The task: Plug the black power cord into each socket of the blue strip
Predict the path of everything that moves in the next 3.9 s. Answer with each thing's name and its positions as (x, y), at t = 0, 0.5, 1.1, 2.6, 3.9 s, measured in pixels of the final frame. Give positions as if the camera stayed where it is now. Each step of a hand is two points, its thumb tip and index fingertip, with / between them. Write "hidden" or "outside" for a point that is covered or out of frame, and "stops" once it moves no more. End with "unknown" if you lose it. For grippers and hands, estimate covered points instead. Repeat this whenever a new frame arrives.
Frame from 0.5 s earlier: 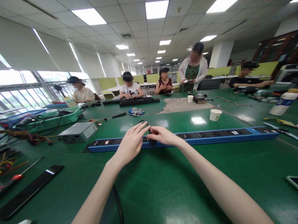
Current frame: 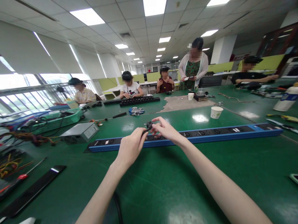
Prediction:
black power cord with plug: (149, 126) (154, 135) (149, 140) (173, 136) (198, 133)
left hand: (147, 135)/(148, 132) (155, 162)/(152, 163) (156, 155)/(148, 160) (157, 153)/(160, 140) (156, 153)/(161, 139)
right hand: (152, 127)/(151, 123) (153, 131)/(156, 130) (148, 137)/(148, 133) (172, 134)/(173, 131) (197, 131)/(197, 130)

